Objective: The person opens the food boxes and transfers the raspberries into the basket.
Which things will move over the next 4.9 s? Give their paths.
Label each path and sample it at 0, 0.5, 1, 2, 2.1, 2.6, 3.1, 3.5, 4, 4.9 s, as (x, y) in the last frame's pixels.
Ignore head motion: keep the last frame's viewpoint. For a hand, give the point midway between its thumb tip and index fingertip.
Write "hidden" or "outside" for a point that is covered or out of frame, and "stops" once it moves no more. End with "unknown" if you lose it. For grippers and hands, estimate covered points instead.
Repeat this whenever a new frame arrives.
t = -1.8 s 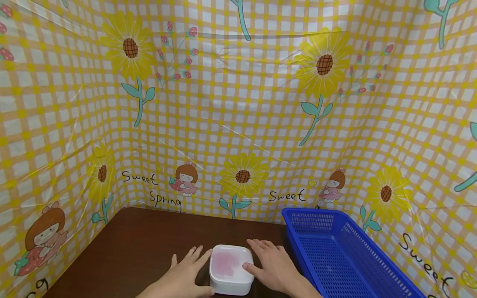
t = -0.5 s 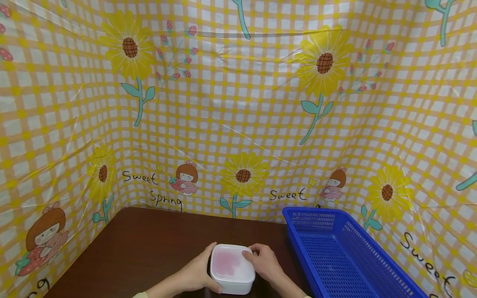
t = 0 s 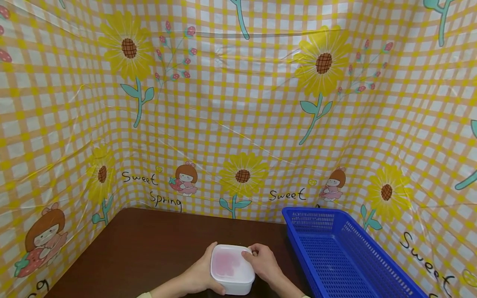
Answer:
translucent plastic lid: (233, 263) (232, 263) (232, 262) (232, 259) (232, 259) (233, 257) (233, 256) (236, 256) (237, 232) (229, 231)
right hand: (257, 250) (257, 250) (257, 248) (256, 242) (257, 242) (258, 240) (259, 238) (260, 234) (259, 224) (253, 233)

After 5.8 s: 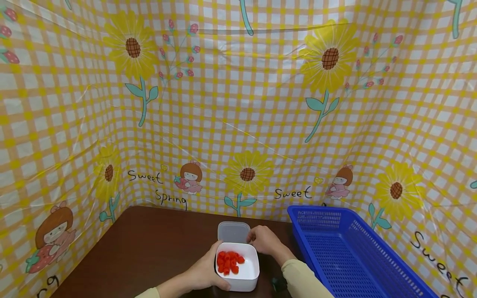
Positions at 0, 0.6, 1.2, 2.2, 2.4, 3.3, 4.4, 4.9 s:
right hand: (261, 242) (260, 230) (254, 228) (245, 236) (241, 239) (237, 245) (236, 250) (238, 252)

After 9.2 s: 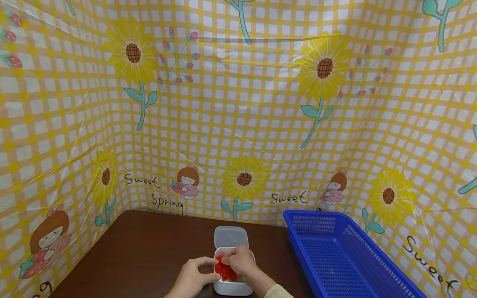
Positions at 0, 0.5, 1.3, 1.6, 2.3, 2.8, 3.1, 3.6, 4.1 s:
red raspberry: hidden hidden hidden (225, 257) (234, 240) (247, 222) (253, 218) (269, 213) (286, 209)
right hand: (234, 258) (234, 258) (235, 257) (235, 255) (245, 238) (258, 221) (265, 216) (281, 210) (298, 207)

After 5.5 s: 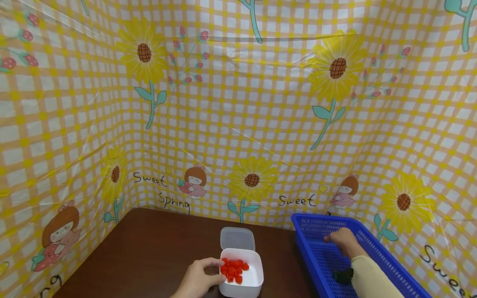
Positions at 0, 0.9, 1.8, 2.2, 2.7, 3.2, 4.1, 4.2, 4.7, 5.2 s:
red raspberry: (325, 241) (325, 251) stops
right hand: (340, 237) (317, 221) (285, 219) (273, 227) (259, 235) (249, 243) (241, 257) (240, 259) (238, 260) (235, 261)

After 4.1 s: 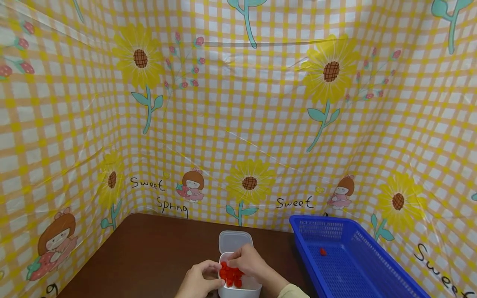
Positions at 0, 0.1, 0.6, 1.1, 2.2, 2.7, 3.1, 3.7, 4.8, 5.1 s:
red raspberry: hidden hidden hidden hidden hidden hidden hidden (226, 262) (248, 237) (258, 230)
right hand: (240, 260) (239, 262) (237, 263) (234, 265) (234, 266) (235, 264) (235, 263) (238, 258) (260, 234) (270, 228)

